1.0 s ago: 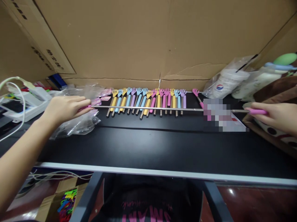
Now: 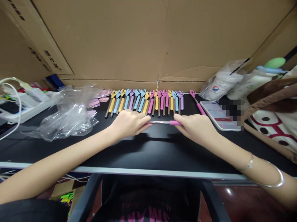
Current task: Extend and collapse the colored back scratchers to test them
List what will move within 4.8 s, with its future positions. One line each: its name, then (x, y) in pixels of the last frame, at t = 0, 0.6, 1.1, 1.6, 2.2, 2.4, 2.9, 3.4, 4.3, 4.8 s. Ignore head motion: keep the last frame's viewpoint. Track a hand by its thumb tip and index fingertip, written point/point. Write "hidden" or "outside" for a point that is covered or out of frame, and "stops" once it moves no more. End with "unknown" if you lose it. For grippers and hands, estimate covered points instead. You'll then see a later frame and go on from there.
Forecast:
pink telescopic back scratcher: (165, 123) (168, 108) (167, 108) (169, 110) (169, 108) (168, 110) (165, 122) (168, 116) (169, 107) (168, 109)
left hand: (151, 123)/(142, 123) (91, 104)/(81, 105) (84, 103)/(74, 105) (88, 107)/(80, 108) (89, 103)/(86, 104) (106, 105)/(101, 108) (146, 119)/(144, 122) (138, 114)/(131, 114) (86, 102)/(82, 103) (87, 106)/(83, 106)
right hand: (172, 122)/(180, 123) (236, 111)/(244, 113) (239, 114)/(245, 111) (238, 117)/(243, 112) (239, 110)/(252, 113) (219, 110)/(230, 114) (171, 121)/(178, 123) (190, 116)/(196, 119) (245, 105)/(254, 111) (238, 114)/(247, 116)

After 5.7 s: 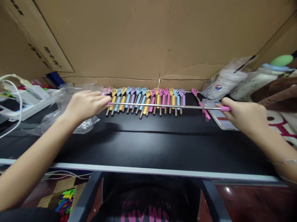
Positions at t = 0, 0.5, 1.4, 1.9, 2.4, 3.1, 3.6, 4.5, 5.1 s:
pink telescopic back scratcher: (169, 106) (170, 107) (168, 111) (168, 113) (170, 107) (169, 103) (170, 102) (171, 105) (169, 111)
left hand: (111, 102)/(105, 103) (135, 104)/(126, 107) (153, 109)/(146, 109) (156, 111)/(148, 111) (136, 104)/(129, 105) (81, 97)/(81, 105) (84, 95)/(87, 97) (132, 100)/(133, 106) (152, 107)/(148, 111)
right hand: (219, 108)/(226, 111) (197, 109)/(203, 111) (174, 110)/(178, 111) (169, 114)/(177, 114) (189, 109)/(198, 109) (235, 113)/(243, 111) (230, 113)/(240, 110) (185, 107)/(190, 108) (170, 112)/(176, 112)

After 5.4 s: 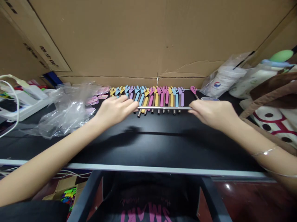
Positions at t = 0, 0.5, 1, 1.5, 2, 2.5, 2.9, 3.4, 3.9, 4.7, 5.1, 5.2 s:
pink telescopic back scratcher: (170, 108) (167, 99) (167, 103) (169, 107) (168, 116) (169, 114) (170, 105) (169, 100) (163, 99) (158, 96) (154, 94) (154, 94)
left hand: (135, 105)/(130, 108) (80, 96)/(77, 100) (85, 98)/(80, 98) (117, 104)/(111, 105) (151, 115)/(144, 116) (153, 114)/(148, 115) (127, 103)/(125, 102) (88, 97)/(87, 98) (85, 95)/(86, 92) (64, 83)/(68, 85) (62, 85)/(56, 76) (61, 85)/(54, 74)
right hand: (189, 109)/(197, 110) (239, 104)/(243, 102) (238, 108)/(245, 110) (211, 109)/(217, 112) (174, 115)/(176, 117) (172, 114)/(178, 116) (195, 105)/(205, 107) (237, 107)/(242, 106) (235, 109)/(240, 106) (250, 97)/(253, 92) (249, 92)/(251, 89) (250, 91)/(250, 87)

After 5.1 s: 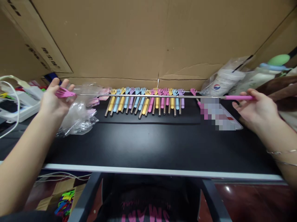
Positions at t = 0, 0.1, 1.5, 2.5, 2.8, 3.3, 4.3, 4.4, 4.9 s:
pink telescopic back scratcher: (155, 96) (156, 96) (164, 101) (171, 117) (169, 117) (164, 119) (162, 120) (162, 121) (160, 124)
left hand: (64, 86)/(57, 77) (63, 86)/(55, 75) (91, 87)/(103, 79) (141, 121)/(147, 104) (142, 124)/(142, 112) (138, 122)/(138, 114) (138, 126)/(136, 116) (138, 128)/(136, 116) (138, 127)/(137, 120)
right hand: (248, 95)/(250, 92) (250, 94)/(249, 90) (221, 102)/(220, 89) (195, 119)/(185, 114) (195, 120)/(194, 116) (188, 122)/(189, 120) (186, 121)/(186, 121) (185, 122)/(185, 123) (182, 125)/(183, 125)

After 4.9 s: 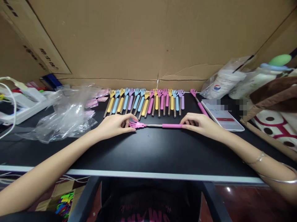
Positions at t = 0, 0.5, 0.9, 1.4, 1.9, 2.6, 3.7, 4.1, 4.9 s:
pink telescopic back scratcher: (160, 126) (161, 126) (161, 126) (161, 126) (161, 126) (160, 126) (160, 126) (160, 126) (172, 132)
right hand: (182, 127)/(183, 127) (184, 129)/(184, 127) (185, 130)/(184, 127) (185, 130)/(184, 126) (186, 127)/(185, 126) (186, 129)/(186, 127) (187, 129)/(186, 126) (187, 130)/(184, 127) (196, 136)/(187, 133)

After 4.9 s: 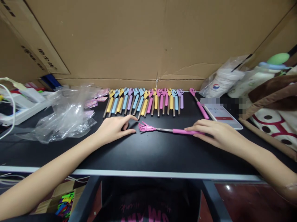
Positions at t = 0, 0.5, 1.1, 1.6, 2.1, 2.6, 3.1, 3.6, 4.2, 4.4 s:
pink telescopic back scratcher: (171, 131) (203, 134) (213, 130) (204, 125) (197, 115) (196, 110) (194, 105) (194, 105) (193, 103) (193, 103)
right hand: (195, 134)/(186, 132) (231, 146)/(219, 137) (233, 150)/(229, 139) (221, 149)/(211, 135) (212, 135)/(204, 123) (205, 126)/(200, 118) (202, 118)/(198, 111) (202, 118)/(199, 112) (205, 120)/(203, 114) (205, 119)/(203, 114)

